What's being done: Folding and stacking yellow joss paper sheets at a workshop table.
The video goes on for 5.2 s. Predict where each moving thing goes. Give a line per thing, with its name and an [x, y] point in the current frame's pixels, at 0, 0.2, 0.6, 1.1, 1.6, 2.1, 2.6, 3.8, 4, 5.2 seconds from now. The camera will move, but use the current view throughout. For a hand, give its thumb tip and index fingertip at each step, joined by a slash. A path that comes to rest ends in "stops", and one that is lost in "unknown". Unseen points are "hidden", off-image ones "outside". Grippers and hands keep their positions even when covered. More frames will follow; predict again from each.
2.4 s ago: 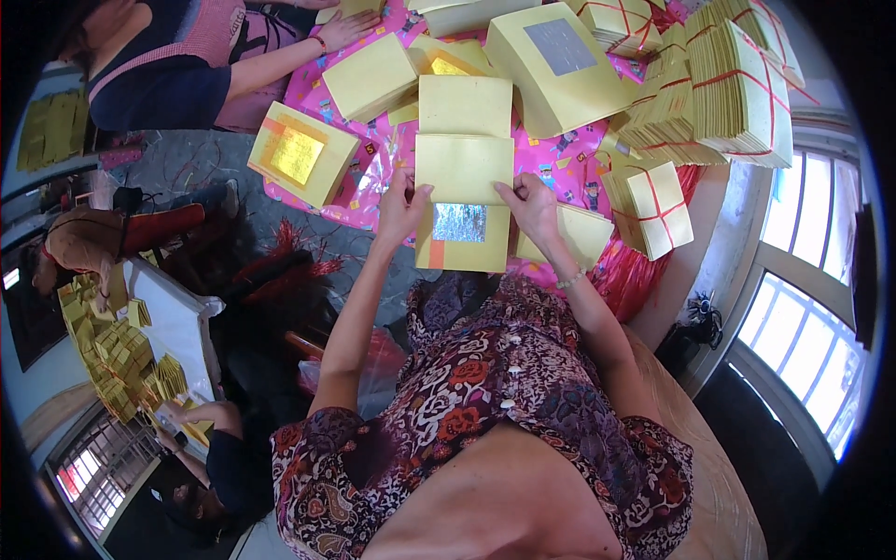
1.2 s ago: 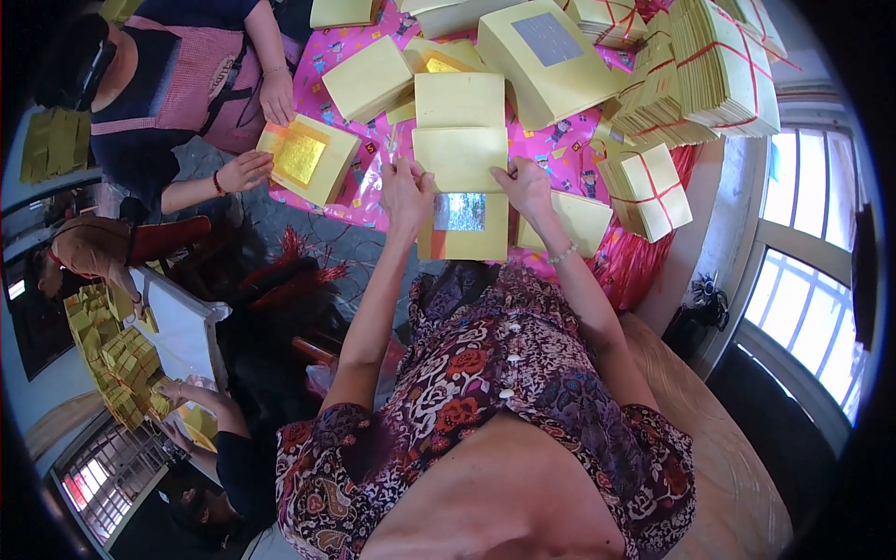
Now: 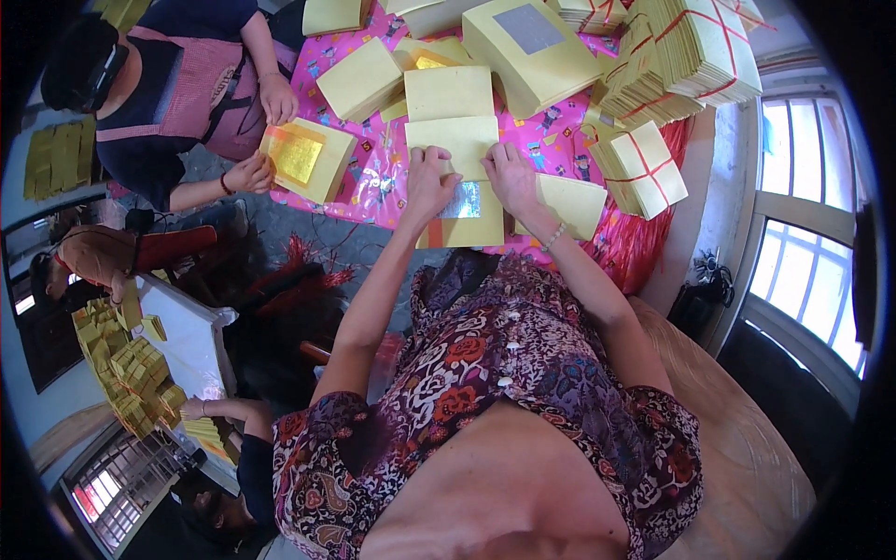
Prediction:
yellow joss paper sheaf: [454, 147] [453, 147] [452, 148] [453, 150] [451, 149] [450, 147] [449, 148] [451, 148] [449, 149] [547, 194]
left hand: [457, 178]/[444, 155] [456, 176]/[445, 155] [456, 180]/[444, 158] [457, 183]/[446, 162] [457, 178]/[446, 158] [459, 177]/[448, 158] [442, 176]/[431, 158] [412, 169]/[411, 163] [402, 161]/[398, 162] [509, 198]/[500, 177]
right hand: [484, 162]/[493, 157] [482, 164]/[493, 157] [478, 177]/[492, 166] [486, 183]/[500, 173] [494, 177]/[512, 166] [470, 178]/[485, 164] [470, 177]/[474, 161] [473, 178]/[476, 151] [474, 177]/[475, 154] [569, 207]/[572, 202]

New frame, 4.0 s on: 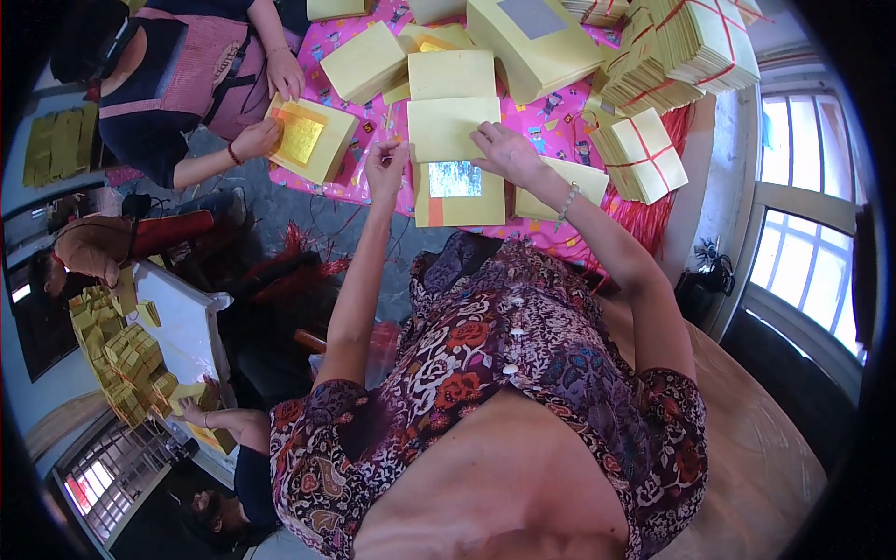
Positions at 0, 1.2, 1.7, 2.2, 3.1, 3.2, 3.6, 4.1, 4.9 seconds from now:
yellow joss paper sheaf: [454, 129] [556, 182] [550, 181] [553, 182] [562, 180] stops
yellow joss paper sheaf: [459, 192] [459, 192] [459, 192] [459, 192] [459, 192] [463, 161] [464, 159] stops
left hand: [404, 144]/[400, 145] [510, 185]/[502, 164] [511, 190]/[497, 162] [511, 177]/[508, 145] [461, 214]/[461, 185] [449, 214]/[450, 182] [443, 210]/[446, 188] [447, 185]/[449, 188] [446, 188]/[445, 189]
right hand: [476, 161]/[478, 139] [570, 196]/[574, 191] [566, 198]/[572, 194] [566, 199]/[578, 193] [528, 194]/[533, 171] [506, 205]/[507, 178] [499, 211]/[500, 193] [498, 187]/[506, 184] [495, 210]/[498, 185]

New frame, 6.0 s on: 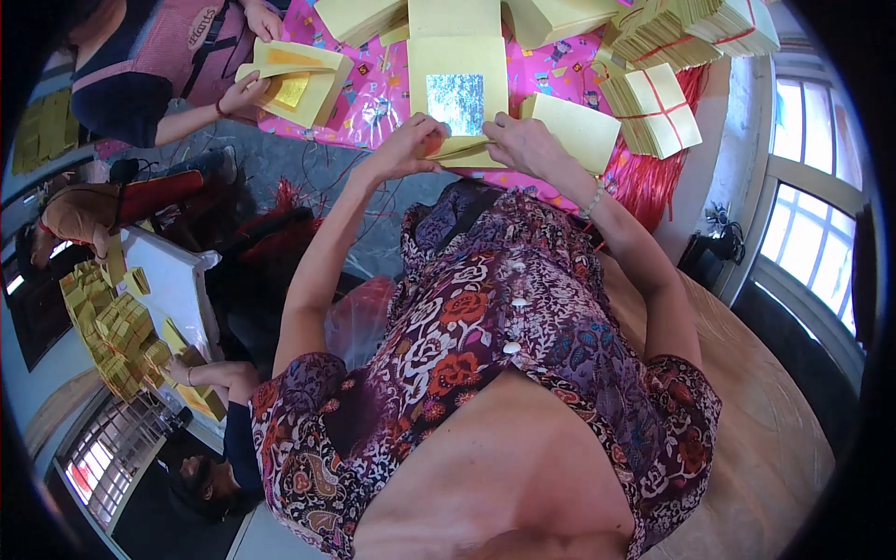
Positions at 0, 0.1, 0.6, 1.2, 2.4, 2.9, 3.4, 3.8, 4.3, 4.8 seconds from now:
left hand: [437, 173]/[447, 134] [442, 167]/[446, 134] [438, 167]/[445, 138] [421, 128]/[425, 107] [427, 135]/[420, 130] [428, 134]/[412, 125] [430, 134]/[411, 125] [430, 129]/[415, 122] [437, 121]/[441, 108] [451, 110]/[439, 96]
right hand: [493, 149]/[495, 134] [492, 150]/[495, 132] [492, 156]/[490, 136] [511, 154]/[499, 126] [503, 132]/[523, 136] [502, 133]/[520, 138] [502, 132]/[520, 138] [500, 127]/[517, 133] [494, 113]/[510, 117] [498, 91]/[514, 88]

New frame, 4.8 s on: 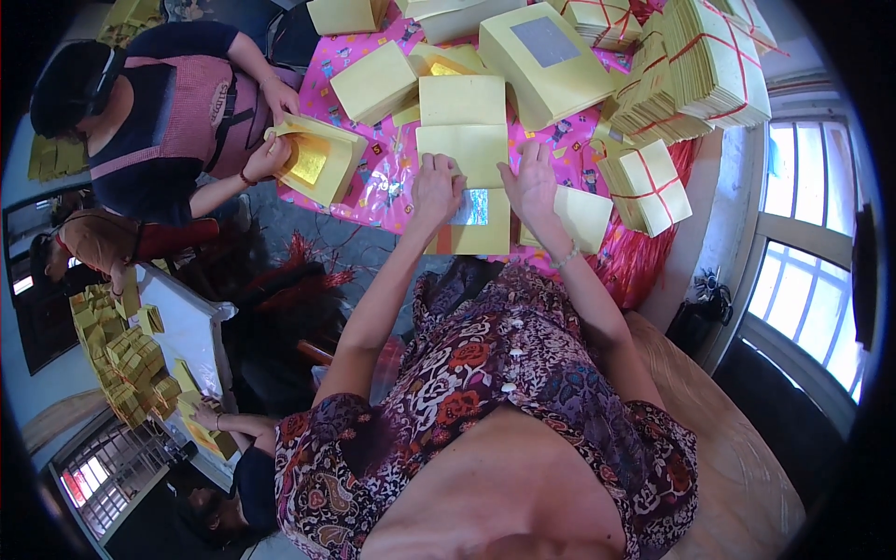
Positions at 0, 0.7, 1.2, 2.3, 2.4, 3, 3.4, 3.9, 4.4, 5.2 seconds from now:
yellow joss paper sheaf: [462, 157] [463, 159] [464, 163] [464, 161] [464, 162] [464, 163] [465, 162] [463, 159] [460, 157] [467, 139]
left hand: [460, 179]/[449, 165] [468, 191]/[453, 174] [468, 195]/[452, 176] [466, 195]/[450, 174] [464, 195]/[447, 174] [437, 194]/[434, 179] [438, 195]/[435, 180] [434, 192]/[433, 175] [429, 183]/[428, 169] [425, 150]/[412, 129]
right hand: [502, 161]/[516, 158] [483, 192]/[490, 186] [499, 195]/[505, 192] [480, 195]/[484, 183] [480, 195]/[484, 183] [482, 197]/[487, 186] [483, 197]/[486, 185] [500, 192]/[504, 185] [492, 191]/[497, 171] [504, 165]/[521, 136]

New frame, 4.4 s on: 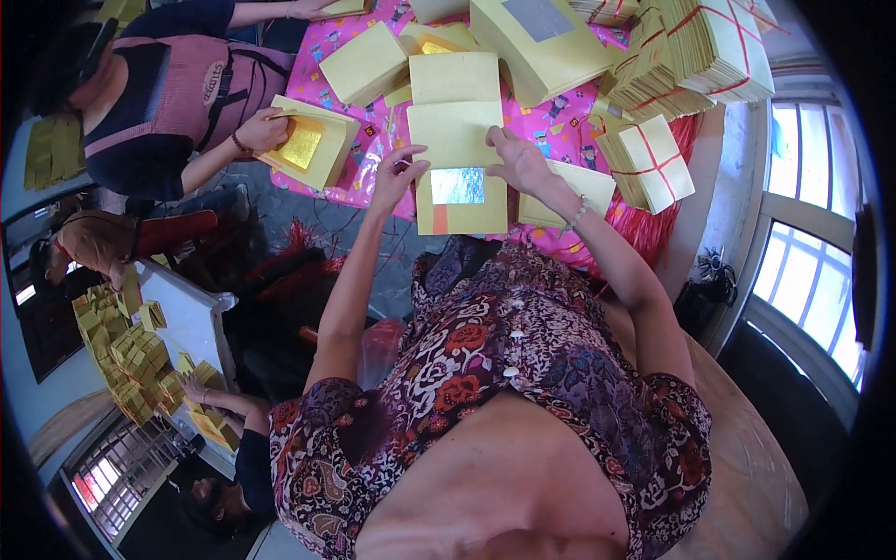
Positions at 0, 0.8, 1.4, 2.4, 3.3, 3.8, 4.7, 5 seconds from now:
yellow joss paper sheaf: [456, 134] [490, 135] [571, 186] [560, 181] [567, 179] [572, 186] stops
yellow joss paper sheaf: [461, 199] [461, 199] [461, 199] [461, 199] [461, 199] [461, 199] [458, 146] [461, 145]
left hand: [426, 163]/[424, 148] [420, 129]/[406, 108] [516, 177]/[507, 151] [504, 171]/[496, 141] [502, 155]/[510, 132] [451, 197]/[447, 163] [458, 174]/[457, 168] [461, 172]/[461, 167]
right hand: [491, 168]/[495, 148] [502, 142]/[519, 111] [578, 190]/[579, 187] [562, 185]/[568, 184] [579, 172]/[591, 168] [530, 161]/[531, 145] [493, 171]/[498, 162] [497, 166]/[500, 159]

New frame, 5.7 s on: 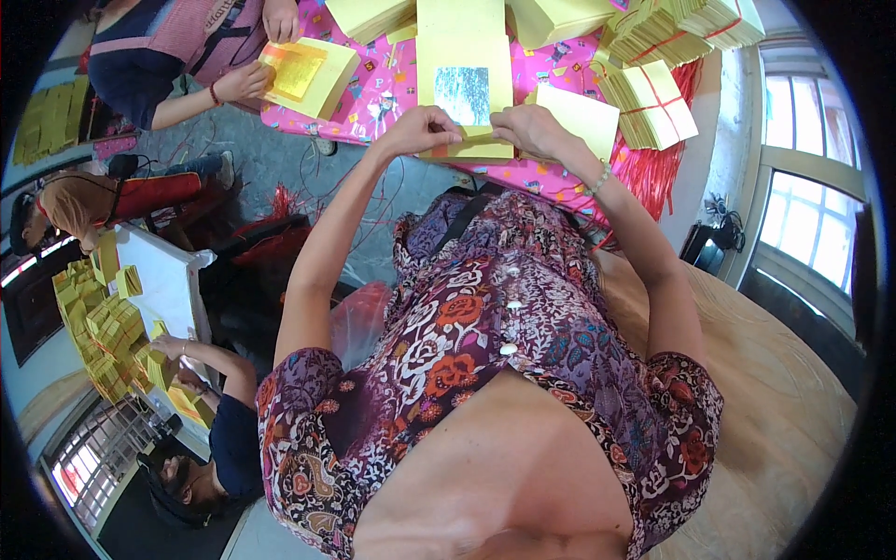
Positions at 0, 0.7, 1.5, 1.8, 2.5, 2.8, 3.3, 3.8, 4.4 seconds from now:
yellow joss paper sheaf: [463, 91] [463, 76] [469, 86] [469, 89] [474, 94] [475, 94] [475, 94] [477, 85] [478, 72]
left hand: [457, 146]/[458, 141] [427, 113]/[433, 102] [441, 125]/[416, 90] [440, 126]/[424, 98] [442, 129]/[429, 102] [442, 127]/[430, 100] [444, 124]/[431, 98] [445, 107]/[451, 101] [469, 107]/[453, 89]
right hand: [494, 135]/[503, 129] [507, 149]/[504, 113] [507, 130]/[524, 136] [507, 136]/[523, 142] [510, 135]/[526, 142] [509, 133]/[526, 141] [508, 130]/[524, 136] [502, 111]/[520, 117] [489, 108]/[506, 100]

